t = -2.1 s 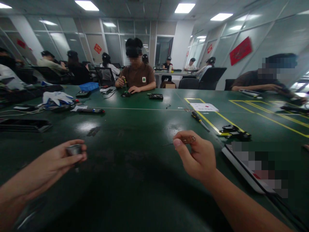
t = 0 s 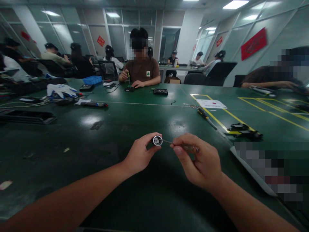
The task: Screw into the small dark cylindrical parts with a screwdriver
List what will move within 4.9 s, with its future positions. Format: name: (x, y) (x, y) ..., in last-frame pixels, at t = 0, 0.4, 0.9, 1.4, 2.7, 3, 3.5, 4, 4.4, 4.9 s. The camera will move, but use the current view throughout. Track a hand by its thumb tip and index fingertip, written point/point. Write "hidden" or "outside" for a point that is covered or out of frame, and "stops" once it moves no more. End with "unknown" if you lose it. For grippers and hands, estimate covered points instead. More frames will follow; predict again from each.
small screwdriver with translucent amber handle: (182, 146) (177, 148) (180, 144) (178, 144) (177, 146) (176, 145) (175, 146) (175, 145) (177, 145) (178, 145)
right hand: (176, 147)/(173, 145) (171, 149)/(168, 148) (173, 145)/(171, 144) (172, 146)/(170, 144) (171, 148)/(169, 146) (171, 146)/(170, 145) (170, 147)/(167, 146) (170, 146)/(167, 145) (171, 146)/(167, 146) (172, 145)/(170, 144)

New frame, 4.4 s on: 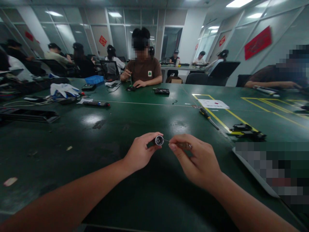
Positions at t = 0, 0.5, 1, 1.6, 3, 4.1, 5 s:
small screwdriver with translucent amber handle: (179, 144) (181, 144) (181, 144) (182, 145) (184, 147) (178, 144) (175, 149)
left hand: (161, 145)/(164, 136) (162, 145)/(164, 135) (162, 148)/(167, 139) (164, 148)/(166, 138) (162, 146)/(166, 137) (160, 143)/(162, 133) (160, 142)/(159, 131)
right hand: (173, 145)/(170, 145) (174, 144)/(172, 143) (175, 144)/(172, 145) (175, 145)/(173, 143) (176, 147)/(173, 147) (172, 145)/(169, 145) (169, 150)/(165, 149)

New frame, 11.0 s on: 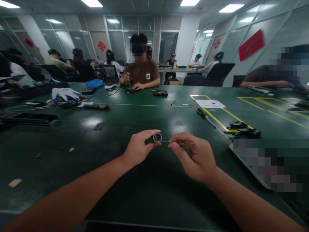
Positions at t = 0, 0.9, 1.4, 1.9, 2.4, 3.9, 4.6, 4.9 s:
small screwdriver with translucent amber handle: (180, 143) (179, 143) (174, 148) (177, 144) (178, 147) (174, 147) (173, 146) (179, 137)
right hand: (172, 144)/(171, 145) (173, 144)/(170, 145) (168, 150)/(165, 150) (171, 144)/(169, 144) (171, 148)/(168, 147) (168, 148)/(164, 147) (168, 147)/(164, 147) (173, 138)/(169, 138)

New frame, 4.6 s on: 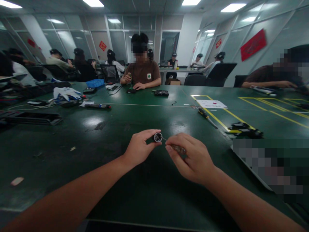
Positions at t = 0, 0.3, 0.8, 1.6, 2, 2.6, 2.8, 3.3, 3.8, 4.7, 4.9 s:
small screwdriver with translucent amber handle: (175, 146) (180, 137) (177, 142) (178, 144) (175, 149) (178, 143) (182, 141) (177, 146) (177, 145) (174, 149) (171, 151)
right hand: (170, 147)/(165, 147) (174, 138)/(170, 138) (173, 142)/(170, 142) (172, 144)/(169, 144) (169, 149)/(164, 147) (172, 143)/(169, 142) (175, 141)/(171, 141) (170, 146)/(166, 146) (171, 145)/(166, 145) (168, 150)/(163, 149) (166, 152)/(162, 152)

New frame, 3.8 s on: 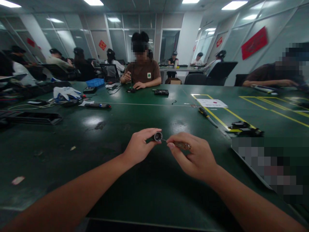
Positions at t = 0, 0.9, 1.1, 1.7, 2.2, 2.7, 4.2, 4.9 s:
small screwdriver with translucent amber handle: (178, 144) (174, 148) (171, 150) (180, 143) (179, 144) (179, 140) (178, 145) (183, 143)
right hand: (171, 144)/(166, 144) (168, 149)/(163, 148) (167, 151)/(162, 150) (173, 143)/(170, 143) (172, 144)/(168, 144) (173, 141)/(169, 141) (171, 144)/(168, 145) (175, 143)/(171, 144)

